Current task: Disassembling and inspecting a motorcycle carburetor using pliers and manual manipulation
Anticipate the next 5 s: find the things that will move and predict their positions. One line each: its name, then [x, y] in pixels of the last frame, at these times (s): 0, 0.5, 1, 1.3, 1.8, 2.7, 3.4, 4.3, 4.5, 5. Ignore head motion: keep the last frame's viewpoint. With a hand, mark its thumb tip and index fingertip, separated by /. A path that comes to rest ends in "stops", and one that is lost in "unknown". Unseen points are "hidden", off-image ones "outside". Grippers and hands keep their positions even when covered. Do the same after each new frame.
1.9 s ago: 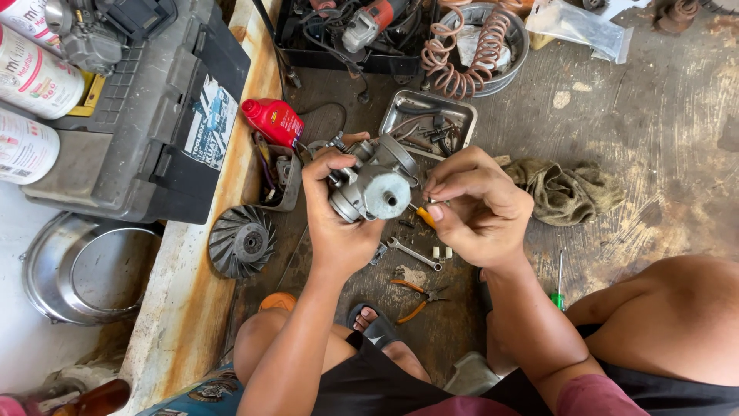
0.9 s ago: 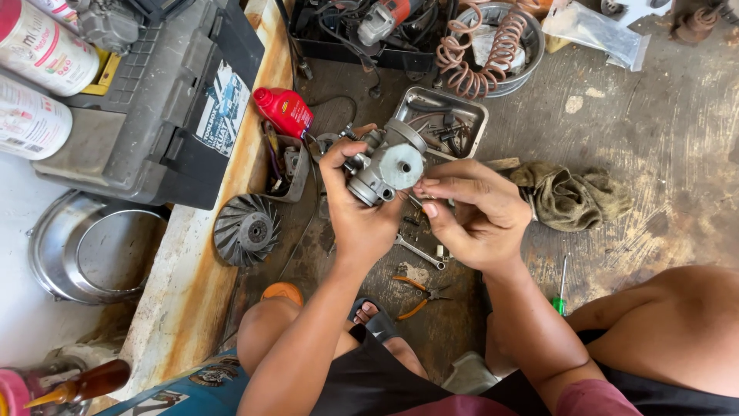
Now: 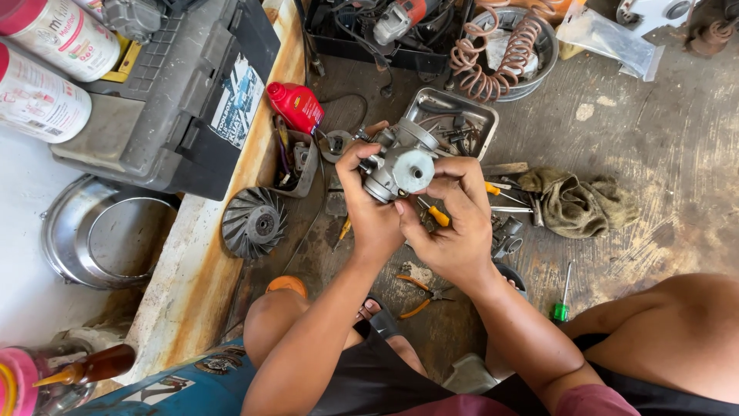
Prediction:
grey metal carburetor: [400, 164] [401, 166] [400, 165] [402, 165] [401, 162] [391, 155] [381, 158] [374, 159] [379, 160] [381, 158]
left hand: [423, 170]/[377, 148] [422, 170]/[377, 151] [416, 172]/[376, 154] [407, 177]/[377, 161] [409, 168]/[377, 151] [396, 166]/[368, 140] [403, 177]/[363, 147] [397, 179]/[356, 149] [400, 179]/[359, 147] [401, 179]/[360, 146]
right hand: [399, 195]/[411, 189] [403, 196]/[413, 190] [409, 196]/[408, 192] [411, 194]/[411, 192] [410, 193]/[405, 188] [418, 192]/[393, 185] [447, 184]/[440, 175] [451, 204]/[448, 197] [443, 209]/[440, 203] [424, 230]/[427, 226]

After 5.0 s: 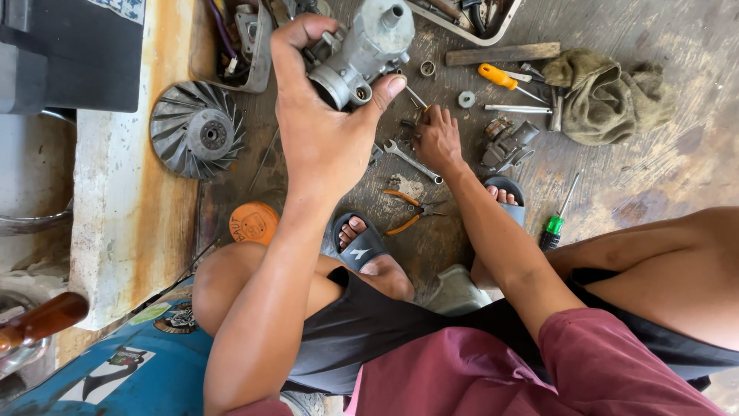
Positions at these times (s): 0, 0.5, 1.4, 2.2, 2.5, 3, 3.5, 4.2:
grey metal carburetor: [364, 54] [397, 66] [464, 119] [462, 117] [463, 114] [452, 98] [404, 78] [412, 65]
left hand: [396, 88]/[326, 30] [430, 97]/[367, 44] [496, 121]/[443, 88] [488, 112]/[440, 89] [478, 108]/[439, 93] [480, 116]/[426, 74] [454, 93]/[379, 55] [457, 100]/[378, 51]
right hand: [417, 136]/[420, 131] [498, 13]/[507, 1] [501, 168]/[503, 171] [484, 164]/[485, 171] [482, 166]/[480, 167] [483, 155]/[478, 144] [448, 129]/[447, 119] [400, 190]/[401, 183]

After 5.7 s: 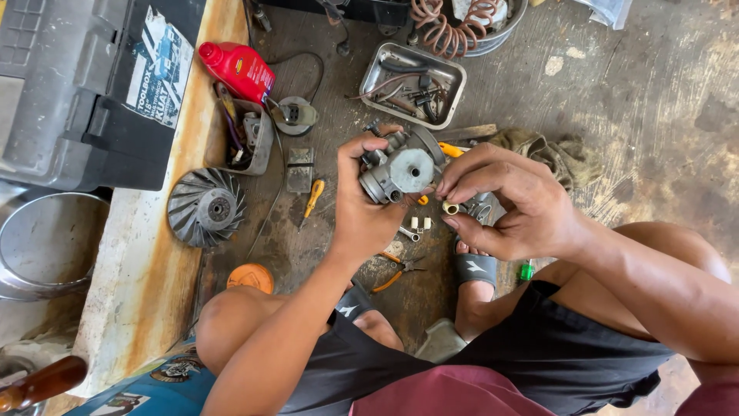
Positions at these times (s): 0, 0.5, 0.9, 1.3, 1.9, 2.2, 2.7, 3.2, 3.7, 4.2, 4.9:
grey metal carburetor: [402, 169] [401, 165] [400, 160] [400, 159] [403, 159] [411, 165] [408, 173] [405, 168] [403, 166] [389, 143] [387, 161]
small threaded brass fitting: [451, 209] [425, 202] [416, 194] [410, 192] [405, 183] [424, 182] [427, 189] [431, 179] [434, 173] [459, 147] [405, 182]
left hand: [433, 185]/[383, 148] [428, 182]/[382, 147] [422, 177]/[380, 144] [423, 175]/[380, 143] [419, 177]/[385, 137] [429, 187]/[401, 139] [434, 197]/[405, 148] [430, 195]/[397, 149] [426, 189]/[392, 142] [419, 169]/[379, 130] [416, 169]/[367, 139]
right hand: [446, 216]/[455, 198] [429, 210]/[424, 204] [423, 201]/[424, 188] [417, 195]/[418, 189] [437, 184]/[416, 183] [436, 170]/[433, 171] [434, 188]/[430, 179] [449, 182]/[447, 173] [447, 173]/[445, 168] [466, 145]/[476, 135] [420, 182]/[417, 178]

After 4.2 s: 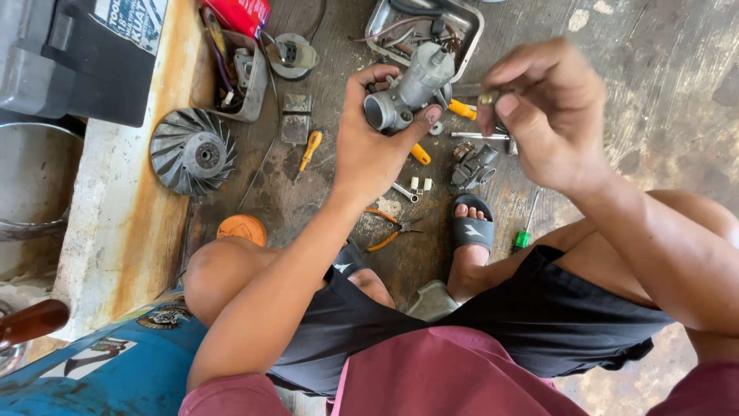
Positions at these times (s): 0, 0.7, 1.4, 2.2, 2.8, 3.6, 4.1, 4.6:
grey metal carburetor: [409, 91] [406, 111] [412, 113] [415, 109] [399, 88] [357, 105] [373, 95] [379, 102]
small threaded brass fitting: [490, 98] [428, 133] [439, 133] hidden hidden hidden hidden hidden
left hand: [438, 124]/[398, 75] [436, 123]/[387, 83] [428, 125]/[392, 88] [432, 143]/[407, 87] [429, 117]/[383, 70] [396, 105]/[360, 81] [403, 120]/[361, 81] [407, 126]/[360, 67]
right hand: [497, 97]/[512, 83] [446, 133]/[442, 129] [440, 143]/[440, 140] [444, 144]/[421, 129] [463, 114]/[462, 105] [393, 228]/[389, 223] [388, 216]/[381, 208] [455, 102]/[459, 97]

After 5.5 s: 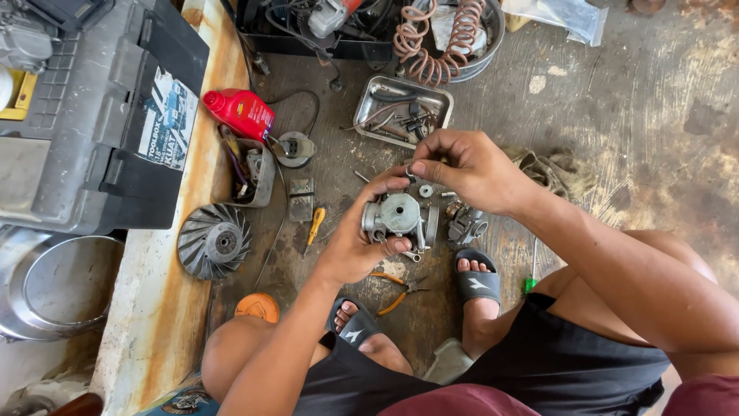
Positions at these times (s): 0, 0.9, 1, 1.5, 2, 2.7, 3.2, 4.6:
grey metal carburetor: [395, 218] [395, 216] [394, 215] [396, 220] [402, 222] [403, 223] [391, 196] [404, 200]
small threaded brass fitting: [412, 169] [424, 156] [420, 156] [413, 165] [412, 165] [412, 168] [446, 151] [413, 180]
left hand: [414, 247]/[406, 182] [409, 247]/[399, 170] [408, 246]/[397, 170] [409, 248]/[397, 172] [415, 250]/[399, 168] [416, 253]/[404, 173] [408, 225]/[385, 169] [412, 215]/[386, 181]
right hand: [418, 171]/[417, 169] [442, 160]/[421, 150] [440, 163]/[423, 147] [419, 174]/[415, 158] [418, 172]/[420, 158] [415, 173]/[410, 157] [442, 160]/[442, 145] [425, 192]/[429, 180]

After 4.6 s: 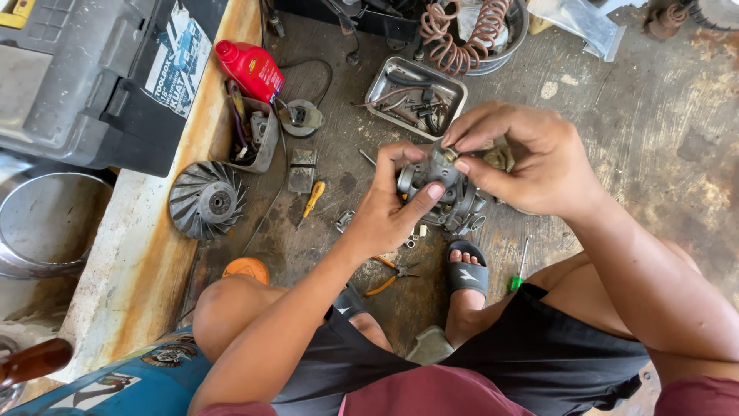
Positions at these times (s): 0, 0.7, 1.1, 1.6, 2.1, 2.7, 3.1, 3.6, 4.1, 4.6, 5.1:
grey metal carburetor: [431, 177] [431, 187] [430, 189] [430, 189] [427, 189] [423, 186] [421, 187] stops
small threaded brass fitting: [450, 155] [441, 169] [437, 173] [438, 172] [435, 178] stops
left hand: [438, 193]/[415, 155] [438, 189]/[428, 174] [430, 187]/[427, 176] [434, 188]/[429, 172] [444, 208]/[420, 160] [432, 199]/[412, 150] [429, 200]/[416, 151] [427, 200]/[417, 156] [426, 196]/[412, 154] [431, 196]/[418, 157] [423, 194]/[414, 157]
right hand: [459, 169]/[469, 157] [458, 176]/[465, 172] [456, 178]/[459, 175] [454, 176]/[460, 172] [454, 183]/[450, 178] [447, 183]/[442, 176] [445, 188]/[439, 177] [446, 184]/[436, 174] [435, 179]/[432, 168] [430, 173]/[436, 174] [435, 184]/[431, 174]

